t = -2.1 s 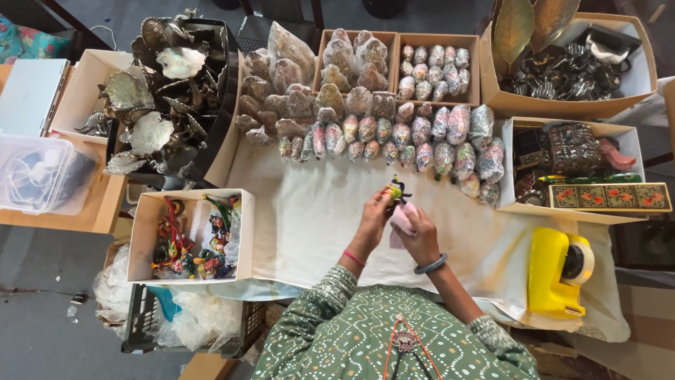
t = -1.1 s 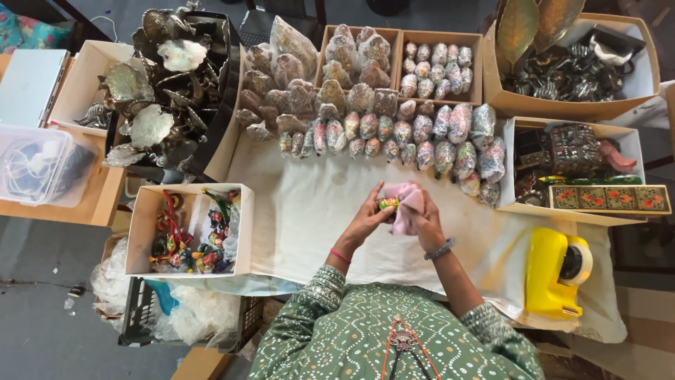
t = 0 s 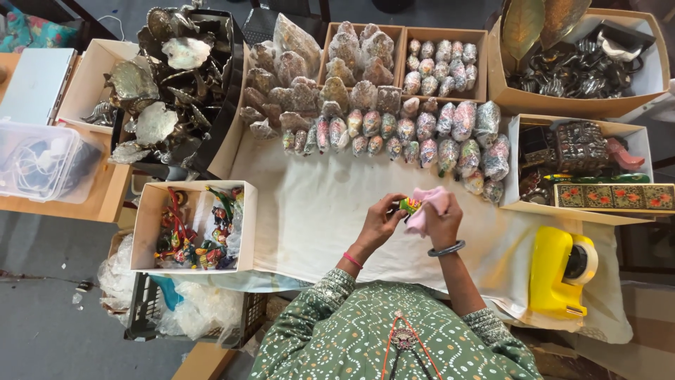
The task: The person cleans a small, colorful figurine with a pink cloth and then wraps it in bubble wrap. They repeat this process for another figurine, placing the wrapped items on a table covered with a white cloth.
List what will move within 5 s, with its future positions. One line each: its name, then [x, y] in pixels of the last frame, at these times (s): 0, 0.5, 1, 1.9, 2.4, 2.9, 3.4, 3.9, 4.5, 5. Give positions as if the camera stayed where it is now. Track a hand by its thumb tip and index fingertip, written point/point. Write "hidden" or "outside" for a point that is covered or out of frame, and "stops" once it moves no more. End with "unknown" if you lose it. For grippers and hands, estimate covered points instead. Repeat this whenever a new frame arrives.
small colorful animal figurine: [409, 205] [399, 200] [371, 198] [376, 197] [388, 207] [397, 199] [396, 198] [393, 205] [393, 202] [393, 209]
pink cloth: [427, 206] [414, 214] [397, 221] [383, 213] [401, 219] [410, 217] [425, 197] [409, 204] [415, 215] [409, 217]
left hand: [405, 211]/[405, 198] [395, 205]/[397, 190] [355, 184]/[375, 176] [361, 188]/[377, 180] [372, 189]/[388, 179] [396, 209]/[394, 198] [396, 208]/[392, 201] [399, 216]/[399, 207] [378, 197]/[388, 192] [380, 198]/[389, 191]
right hand: [426, 199]/[431, 194] [401, 210]/[405, 203] [389, 223]/[390, 213] [382, 216]/[382, 193] [395, 212]/[392, 200] [405, 205]/[410, 200] [435, 198]/[438, 187] [401, 196]/[398, 191] [423, 203]/[421, 201] [408, 206]/[411, 202]

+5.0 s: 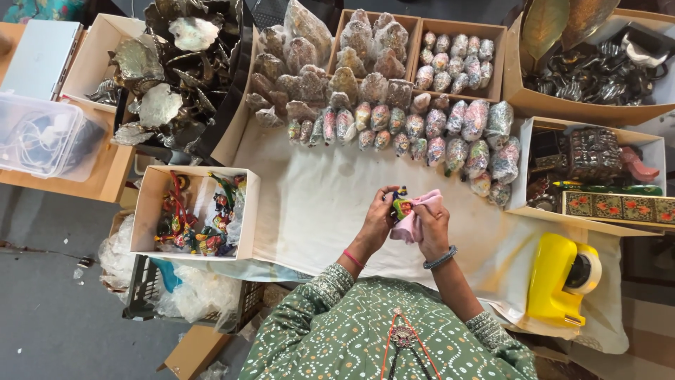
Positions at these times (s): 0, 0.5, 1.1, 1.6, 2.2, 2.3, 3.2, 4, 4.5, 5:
small colorful animal figurine: [401, 206] [394, 215] [400, 194] [395, 190] [396, 194] [393, 193] [389, 189] [396, 197] [400, 201] [399, 207]
pink cloth: [417, 215] [413, 217] [428, 210] [433, 203] [414, 195] [409, 200] [423, 203] [418, 211] [407, 217] [409, 215]
right hand: [417, 204]/[420, 200] [401, 208]/[403, 190] [441, 187]/[444, 184] [435, 207]/[434, 191] [414, 202]/[412, 187] [408, 203]/[408, 188] [423, 206]/[422, 192] [419, 202]/[414, 196] [408, 208]/[401, 196] [409, 212]/[403, 195]

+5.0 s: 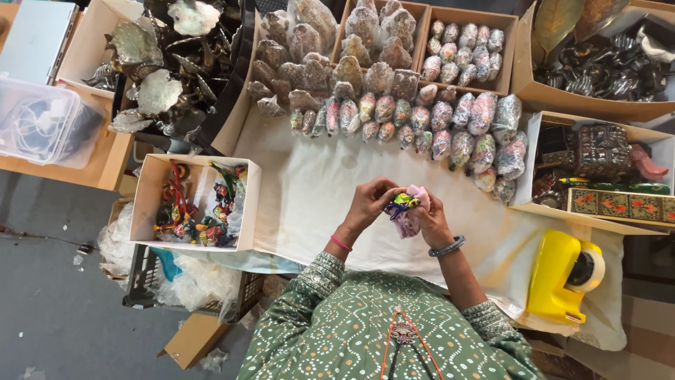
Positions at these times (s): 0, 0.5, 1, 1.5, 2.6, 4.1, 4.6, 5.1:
small colorful animal figurine: [401, 202] [405, 189] [396, 183] [395, 182] [398, 187] [386, 192] [375, 197] [369, 198]
pink cloth: [410, 210] [415, 201] [411, 196] [412, 199] [420, 202] [434, 214] [390, 202] [380, 194]
left hand: [394, 191]/[394, 186] [401, 196]/[409, 189] [388, 184]/[404, 177] [382, 183]/[399, 173] [382, 182]/[395, 179] [377, 189]/[379, 185] [375, 198]/[373, 189] [371, 199]/[372, 192]
right hand: [411, 208]/[406, 190] [416, 193]/[414, 195] [410, 195]/[418, 182] [410, 201]/[414, 185] [421, 196]/[425, 185] [431, 213]/[446, 192] [389, 195]/[393, 190] [381, 196]/[385, 184]

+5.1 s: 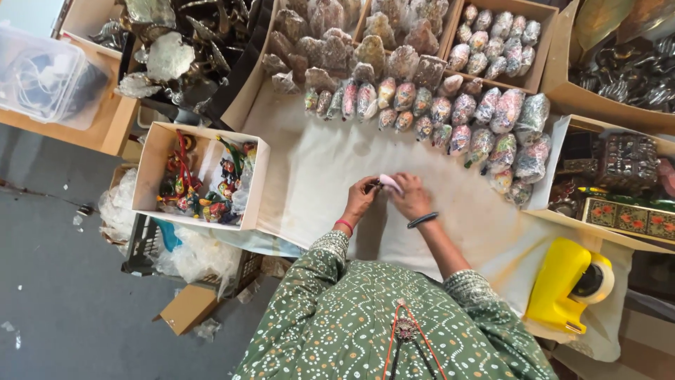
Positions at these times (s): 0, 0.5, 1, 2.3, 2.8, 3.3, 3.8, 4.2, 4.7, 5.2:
left hand: [378, 187]/[380, 179] [360, 185]/[362, 171] outside outside [363, 215]/[375, 209] [392, 182]/[386, 170] [381, 175]/[395, 174] [368, 172]/[382, 173] [376, 173]/[386, 177] [379, 175]/[391, 163]
right hand: [391, 186]/[397, 174] [388, 192]/[392, 179] [391, 194]/[395, 179] [393, 192]/[397, 177] [392, 191]/[395, 176] [389, 202]/[400, 175] [394, 196]/[393, 178] [401, 196]/[394, 178] [398, 196]/[393, 170] [400, 189]/[399, 166]

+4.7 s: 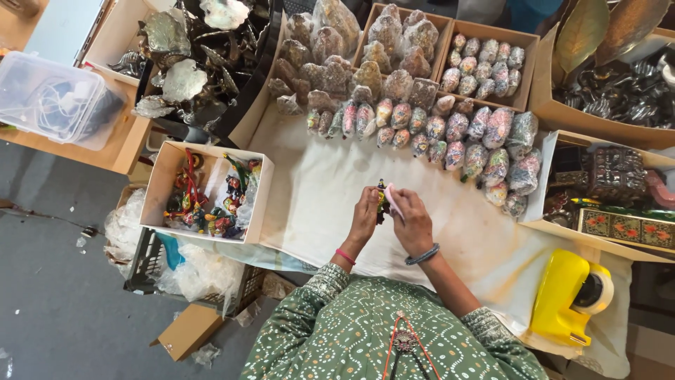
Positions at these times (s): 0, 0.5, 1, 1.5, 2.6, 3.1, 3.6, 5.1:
pink cloth: [393, 201] [399, 194] [399, 217] [410, 192] [415, 193] [409, 200] [410, 214] [413, 212]
left hand: [375, 190]/[385, 194] [378, 192]/[389, 182] [361, 189]/[374, 181] [370, 188]/[381, 184] [377, 193]/[385, 183] [380, 194]/[389, 187] [391, 201]/[395, 198] [380, 196]/[379, 194]
right hand: [397, 210]/[391, 186] [398, 204]/[396, 182] [400, 225]/[385, 221] [413, 202]/[407, 187] [417, 203]/[411, 185] [411, 196]/[412, 178] [403, 204]/[402, 200] [408, 215]/[412, 205]

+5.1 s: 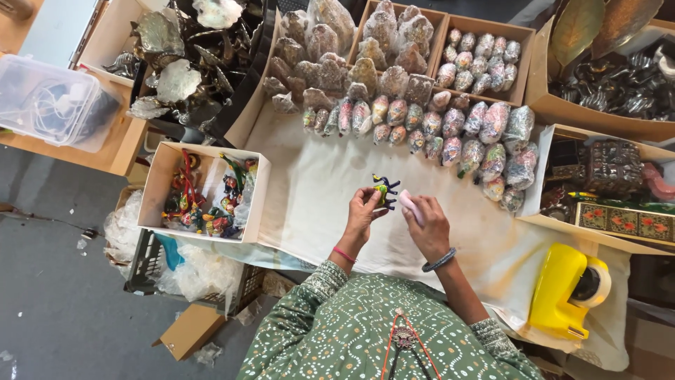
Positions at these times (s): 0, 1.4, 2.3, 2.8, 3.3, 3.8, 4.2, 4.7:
small colorful animal figurine: [384, 192] [389, 203] [390, 205] [389, 199] [385, 200] [379, 203] stops
pink cloth: [410, 207] [433, 217] [404, 211] [402, 213] [391, 196] [424, 207] [416, 218] [403, 236]
piece of clear bubble wrap: [245, 203] [245, 203] [245, 203] [245, 203] [245, 203] [245, 203] [245, 203] [221, 184]
left hand: [378, 193]/[377, 190] [383, 211]/[384, 195] [386, 210]/[387, 201] [396, 201]/[386, 192] [389, 202]/[387, 195] [348, 214]/[346, 207] [226, 207]/[216, 200] [213, 188]/[218, 186]
right hand: [406, 210]/[409, 199] [431, 213]/[432, 204] [403, 210]/[403, 198] [397, 215]/[401, 200] [393, 201]/[391, 186] [423, 194]/[425, 186] [413, 212]/[424, 196] [317, 207]/[323, 187]

